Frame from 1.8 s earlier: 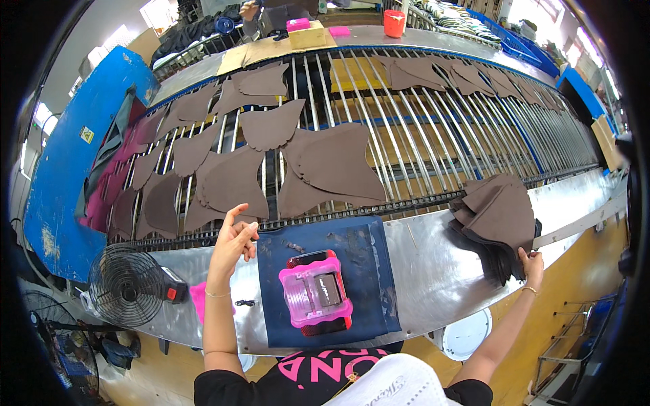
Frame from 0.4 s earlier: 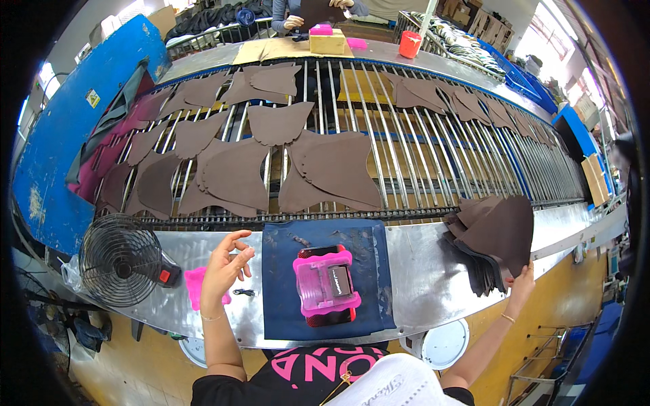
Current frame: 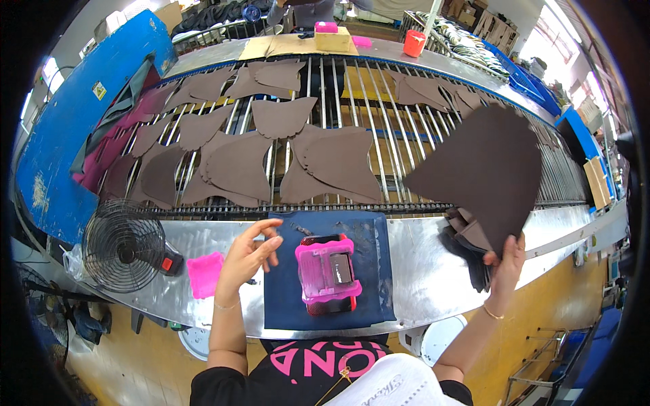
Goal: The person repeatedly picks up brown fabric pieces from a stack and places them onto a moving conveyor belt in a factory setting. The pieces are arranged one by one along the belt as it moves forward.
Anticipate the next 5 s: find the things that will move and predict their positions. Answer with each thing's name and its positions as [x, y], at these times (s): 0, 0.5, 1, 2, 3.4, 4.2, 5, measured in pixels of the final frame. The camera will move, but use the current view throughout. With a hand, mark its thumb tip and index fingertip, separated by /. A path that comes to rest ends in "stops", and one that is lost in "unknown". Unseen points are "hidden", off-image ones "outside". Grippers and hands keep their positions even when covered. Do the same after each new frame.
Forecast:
brown fabric piece: [485, 173] [307, 180] [291, 221] [432, 152] [398, 172] stops
brown fabric piece: hidden [473, 239] [473, 239] hidden [494, 227] [326, 172] [360, 260]
left hand: [279, 242]/[278, 220] [219, 236]/[222, 225] [208, 264]/[209, 261] [288, 227]/[286, 204] [250, 239]/[249, 219] [243, 213]/[249, 208] [280, 264]/[279, 258]
right hand: [511, 235]/[509, 225] [356, 258]/[357, 247] [355, 263]/[353, 259] [471, 179]/[472, 172] [504, 260]/[514, 265] [390, 228]/[388, 219] [405, 272]/[404, 264]

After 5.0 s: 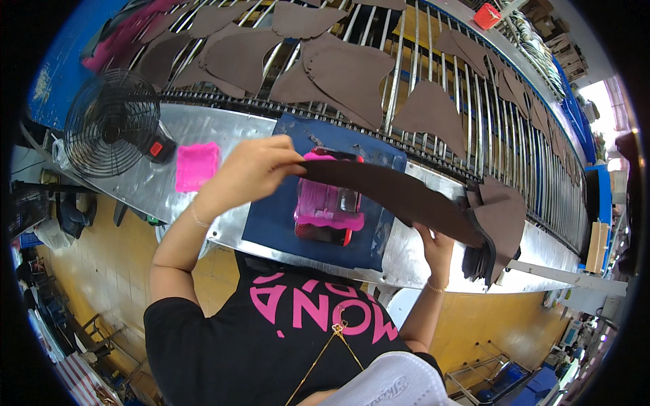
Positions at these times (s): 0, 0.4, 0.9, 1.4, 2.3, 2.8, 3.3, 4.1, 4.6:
brown fabric piece: [396, 195] [503, 229] [449, 94] [424, 95] stops
brown fabric piece: [503, 225] [503, 225] [503, 225] [503, 225] [500, 223] [499, 220] [538, 198] [324, 116] [455, 226]
left hand: [294, 172]/[296, 164] [399, 188]/[403, 175] [241, 111]/[230, 81] [220, 124]/[206, 97] [253, 126]/[242, 93] [260, 130]/[249, 96] [313, 117]/[312, 82] [196, 133]/[197, 133] [357, 190]/[353, 183]
right hand: [417, 226]/[419, 218] [498, 261]/[499, 262] [465, 132]/[467, 129] [459, 124]/[459, 133] [499, 257]/[501, 269] [500, 255]/[509, 265] [545, 247]/[544, 244] [371, 188]/[368, 178] [453, 250]/[457, 245]

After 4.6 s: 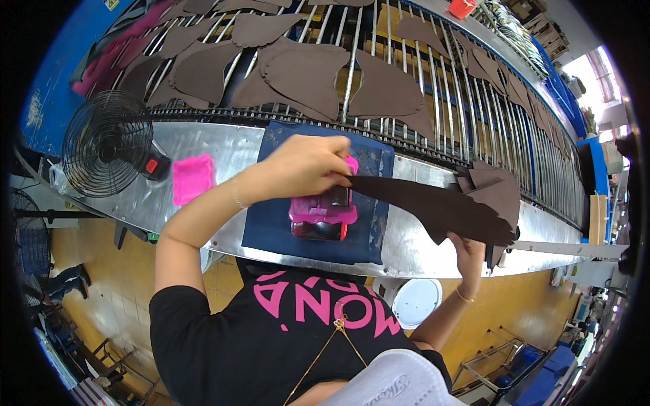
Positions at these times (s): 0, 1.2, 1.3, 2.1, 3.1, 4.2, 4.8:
brown fabric piece: [447, 211] [374, 65] stops
brown fabric piece: [499, 198] [499, 198] [499, 198] [494, 207] [523, 184] [351, 167] [502, 170]
left hand: [344, 184]/[340, 178] [209, 123]/[199, 96] [213, 121]/[203, 95] [244, 124]/[239, 95] [275, 129]/[278, 95] [260, 167]/[257, 161] [439, 101]/[439, 100]
right hand: [448, 236]/[452, 231] [410, 104]/[412, 113] [422, 112]/[424, 120] [493, 239]/[495, 252] [528, 228]/[531, 222] [397, 202]/[395, 194] [512, 220]/[519, 214]

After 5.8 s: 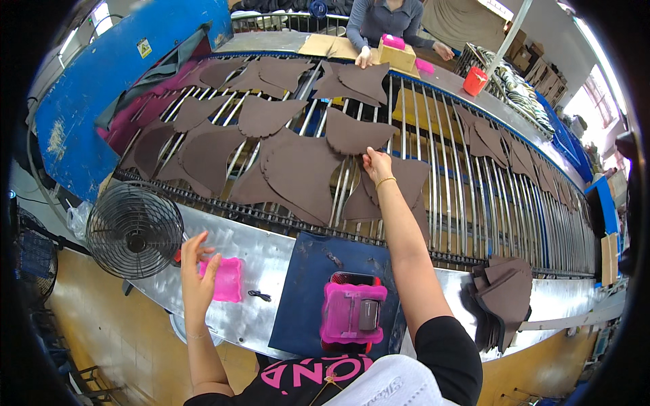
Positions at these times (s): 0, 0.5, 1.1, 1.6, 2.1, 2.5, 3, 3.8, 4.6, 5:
brown fabric piece: [510, 296] [510, 296] [507, 295] [510, 298] [498, 234] [358, 226] [368, 280] [486, 281] [383, 185] [385, 196]
brown fabric piece: hidden hidden hidden hidden hidden [506, 313] [506, 313] hidden [507, 295] [517, 299]
left hand: [220, 258]/[207, 233] [254, 258]/[248, 232] [272, 258]/[268, 230] [279, 261]/[275, 234] [349, 257]/[348, 219] [227, 254]/[229, 244] [271, 289]/[267, 286] [468, 236]/[466, 231] [354, 176]/[340, 168] [380, 216]/[377, 202]
right hand: [370, 147]/[370, 150] [493, 243]/[491, 249] [506, 323]/[508, 334] [511, 327]/[519, 332] [506, 297]/[504, 286] [382, 296]/[385, 286] [404, 310]/[405, 306] [532, 312]/[535, 304] [506, 327]/[514, 335] [529, 320]/[534, 318]

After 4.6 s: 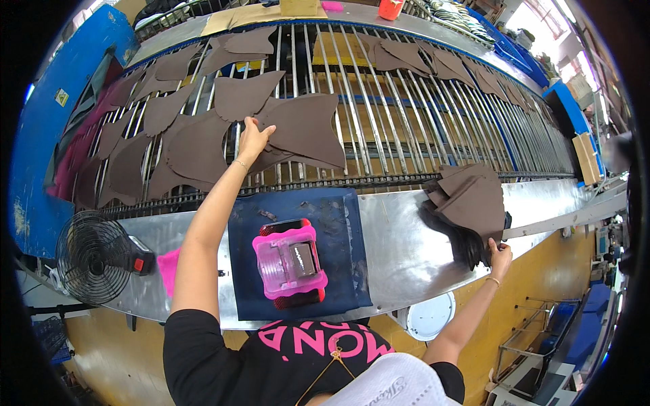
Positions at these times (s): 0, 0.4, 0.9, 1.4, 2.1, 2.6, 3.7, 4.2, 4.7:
brown fabric piece: [304, 127] [284, 134] stops
brown fabric piece: [477, 206] [485, 207] [323, 129] [270, 200] [437, 177] [378, 136] [355, 147] stops
brown fabric piece: hidden hidden [476, 208] [476, 208] [476, 208] [476, 208] [483, 168] [249, 164] [339, 217]
left hand: [275, 129]/[260, 126] [296, 156]/[292, 145] [202, 203]/[203, 196] [185, 264]/[179, 259] [337, 221]/[330, 201] [208, 222]/[200, 203] [250, 225]/[244, 197] [153, 238]/[153, 229] [238, 250]/[238, 244]
right hand: [490, 241]/[501, 247] [509, 229]/[515, 226] [368, 225]/[371, 215] [329, 248]/[326, 245] [471, 204]/[472, 196] [418, 145]/[422, 138] [510, 203]/[508, 200] [304, 246]/[303, 237] [375, 244]/[373, 238]

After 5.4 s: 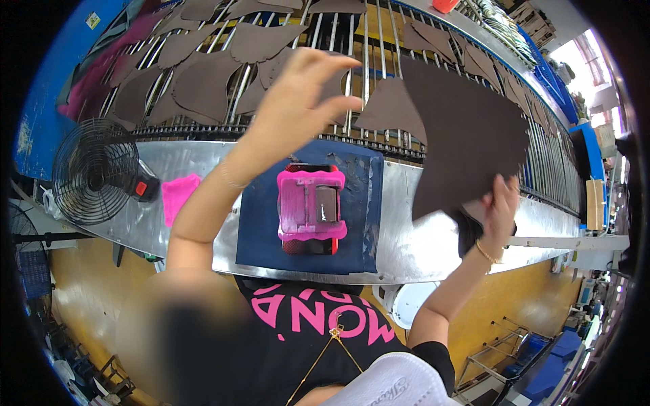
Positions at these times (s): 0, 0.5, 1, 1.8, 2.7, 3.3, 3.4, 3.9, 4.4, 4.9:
brown fabric piece: [467, 142] [393, 93] [379, 94] stops
brown fabric piece: [491, 205] [491, 205] [493, 203] [521, 168] [306, 141] [470, 216] [480, 212] [415, 78] [380, 83] [380, 83]
left hand: [358, 106]/[354, 71] [195, 149]/[180, 123] [230, 136]/[221, 104] [287, 150]/[282, 103] [202, 183]/[198, 177] [378, 192]/[374, 187] [409, 167]/[407, 165] [348, 24]/outside [207, 115]/[195, 91] [244, 115]/[236, 86]
right hand: [499, 176]/[501, 173] [418, 108]/[420, 110] [500, 219]/[505, 226] [533, 222]/[534, 217] [358, 201]/[359, 194] [479, 256]/[483, 261] [503, 249]/[506, 249] [428, 128]/[437, 121] [404, 107]/[409, 113] [492, 239]/[498, 250]

